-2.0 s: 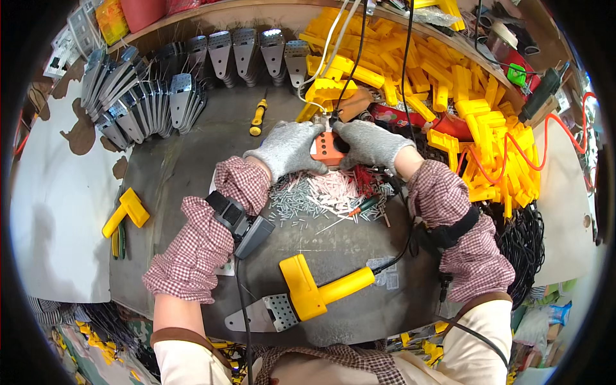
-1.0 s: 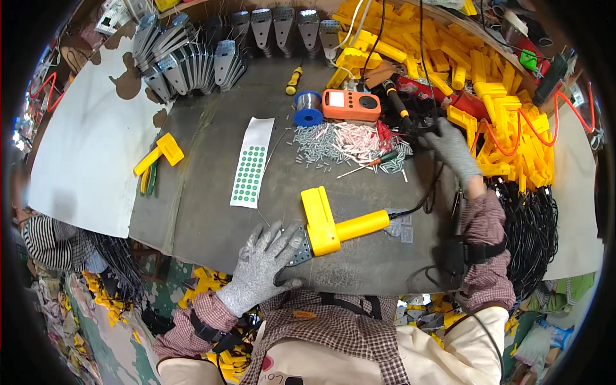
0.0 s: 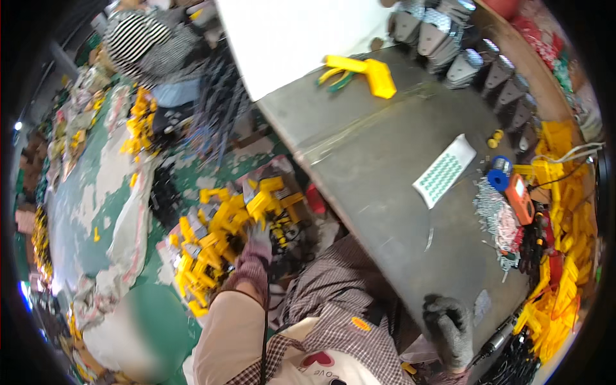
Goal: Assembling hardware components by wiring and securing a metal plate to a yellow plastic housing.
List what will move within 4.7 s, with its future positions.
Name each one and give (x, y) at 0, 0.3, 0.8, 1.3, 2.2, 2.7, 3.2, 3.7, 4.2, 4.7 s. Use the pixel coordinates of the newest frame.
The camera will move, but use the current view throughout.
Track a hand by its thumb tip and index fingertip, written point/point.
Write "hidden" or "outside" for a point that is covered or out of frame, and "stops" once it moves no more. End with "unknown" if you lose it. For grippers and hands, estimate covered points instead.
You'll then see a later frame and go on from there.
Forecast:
perforated metal heating plate: hidden hidden hidden (497, 277) (483, 295) (475, 306) (478, 310) (457, 306) (453, 302) (452, 302)
black plastic spacer: (435, 308) (431, 302) hidden hidden (464, 276) (449, 261) (447, 275) (438, 285) (435, 284) (432, 282)
left hand: (268, 237)/(267, 222) (284, 250)/(286, 241) (505, 83)/(514, 70) (491, 257)/(506, 251) (472, 305)/(479, 271) (449, 279)/(463, 246) (441, 291)/(463, 260) (430, 302)/(460, 279) (424, 299)/(459, 275) (425, 299)/(456, 273)
right hand: (443, 317)/(437, 306) (441, 311)/(432, 306) (456, 315)/(459, 302) (409, 342)/(402, 329) (454, 315)/(464, 295) (457, 285)/(465, 277) (446, 301)/(464, 286) (565, 265)/(563, 264) (565, 234)/(568, 235) (562, 266)/(576, 255)

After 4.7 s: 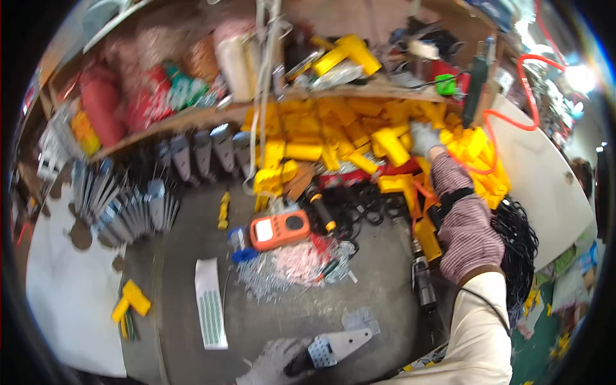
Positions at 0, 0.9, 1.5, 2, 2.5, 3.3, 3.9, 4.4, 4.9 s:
perforated metal heating plate: (339, 346) (328, 373) (330, 357) (331, 347) (338, 345) (338, 345) (338, 345) (342, 342) (341, 341)
yellow T-shaped housing half: hidden (315, 351) (320, 369) (293, 365) (296, 370) (297, 368) (300, 368) stops
left hand: (312, 373)/(308, 339) (312, 365)/(292, 342) outside/(292, 350) (288, 349)/(277, 337) outside/(303, 345) outside/(321, 359) outside/(321, 355) outside/(326, 356) outside/(318, 347)
right hand: (413, 148)/(412, 122) outside/(311, 380) outside/(326, 353) (347, 342)/(344, 315) (345, 263)/(350, 255) (323, 349)/(319, 342) (324, 351)/(311, 339) (349, 268)/(352, 255) (349, 266)/(351, 260)

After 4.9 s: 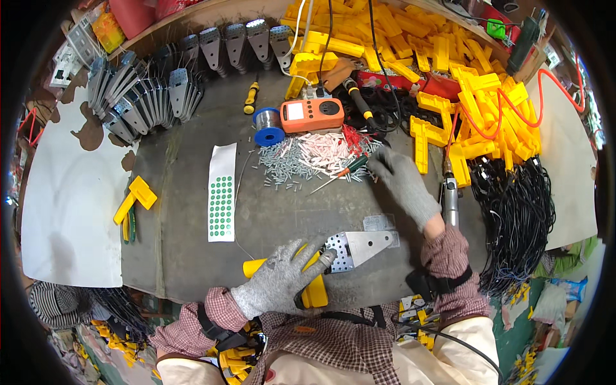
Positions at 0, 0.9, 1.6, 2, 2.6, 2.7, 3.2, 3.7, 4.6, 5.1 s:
perforated metal heating plate: (356, 249) (356, 242) (358, 245) (358, 244) (358, 253) (363, 252) (353, 257) (348, 253) (364, 248) (316, 247)
yellow T-shaped housing half: (308, 271) (309, 278) (310, 285) (313, 287) (312, 279) (315, 278) (312, 282) (313, 283) (298, 279) (348, 278)
silver pneumatic screwdriver: (450, 204) (450, 204) (450, 204) (450, 204) (456, 198) (462, 204) (399, 225) (402, 225) (440, 216) (453, 179)
left hand: (319, 309)/(331, 252) (319, 315)/(329, 252) (318, 323)/(328, 252) (323, 325)/(331, 256) (328, 317)/(342, 269) (330, 316)/(346, 268) (321, 320)/(338, 270) (324, 317)/(341, 270) (349, 284)/(337, 254) (319, 165)/(317, 158)
right hand: (376, 165)/(379, 161) (340, 277)/(335, 269) (338, 279)/(339, 268) (336, 280)/(338, 268) (452, 210)/(466, 192) (446, 226)/(458, 199) (414, 208)/(411, 196) (413, 212)/(409, 198) (450, 203)/(441, 187) (358, 295)/(341, 271)

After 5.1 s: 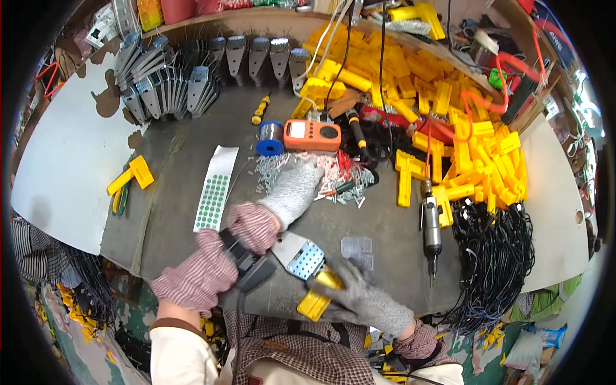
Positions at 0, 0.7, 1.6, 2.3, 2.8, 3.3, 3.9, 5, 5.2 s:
perforated metal heating plate: (298, 254) (294, 257) (308, 271) (288, 269) (274, 273) stops
yellow T-shaped housing half: (322, 289) (350, 272) (346, 281) (338, 277) (319, 277) stops
black power cord: hidden hidden hidden (474, 253) (396, 213) (395, 199) (394, 209) stops
black plastic spacer: hidden (327, 264) hidden (307, 272) (295, 272) stops
small white insulating sleeves: hidden (310, 232) hidden hidden hidden hidden (322, 226) (311, 227) (311, 225)
left hand: (315, 183)/(314, 177) (309, 214)/(313, 217) (320, 245)/(318, 244) (279, 258)/(283, 255) (275, 249)/(278, 242) (314, 194)/(322, 183) (320, 226)/(325, 215) (311, 233)/(315, 224) (313, 232)/(316, 221)
right hand: (329, 309)/(317, 282) (407, 241)/(413, 213) (359, 294)/(349, 274) (481, 238)/(472, 234) (401, 295)/(380, 278) (366, 239)/(358, 227) (333, 237)/(325, 228) (331, 240)/(340, 233) (326, 244)/(336, 235)

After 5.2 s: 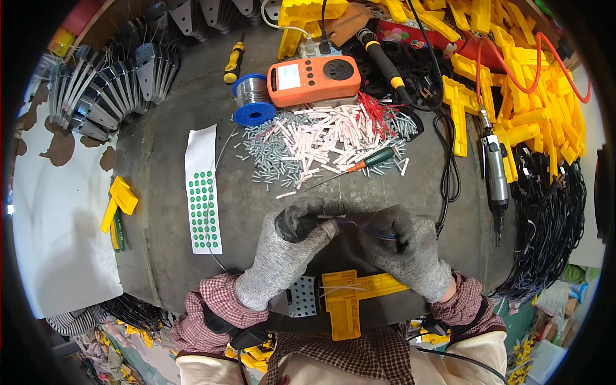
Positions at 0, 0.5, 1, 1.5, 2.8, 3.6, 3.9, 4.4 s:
small white insulating sleeves: (332, 218) (333, 221) (332, 222) (342, 222) (361, 240) (367, 240) (367, 233) (379, 224)
left hand: (336, 228)/(339, 208) (339, 232)/(340, 211) (349, 233)/(352, 211) (354, 232)/(352, 212) (334, 222)/(337, 208) (352, 247)/(355, 232) (370, 248)/(364, 226) (280, 224)/(272, 216)
right hand: (358, 244)/(370, 228) (364, 239)/(370, 225) (365, 230)/(364, 218) (380, 239)/(372, 212) (373, 240)/(379, 224) (380, 235)/(371, 221) (389, 234)/(367, 215) (402, 239)/(393, 215)

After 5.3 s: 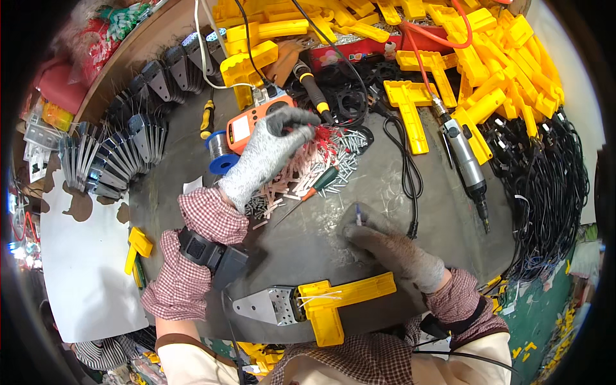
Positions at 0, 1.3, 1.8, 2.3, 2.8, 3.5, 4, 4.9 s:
black power cord: (410, 175) (403, 189) (400, 189) (401, 188) (395, 193) (392, 195) stops
small red-sleeved wire: (321, 130) (340, 233) hidden hidden hidden (334, 267) (337, 270) hidden
left hand: (309, 132)/(314, 122) (338, 247)/(342, 229) (325, 316)/(322, 303) (325, 293)/(322, 283) (322, 289)/(322, 275) (325, 282)/(311, 252) (328, 281)/(316, 247) (333, 280)/(327, 261)
right hand: (348, 227)/(341, 230) (348, 225)/(343, 226) (349, 299)/(339, 288) (342, 267)/(342, 261) (341, 270)/(338, 258) (347, 250)/(343, 247) (344, 258)/(340, 252) (345, 271)/(342, 260)

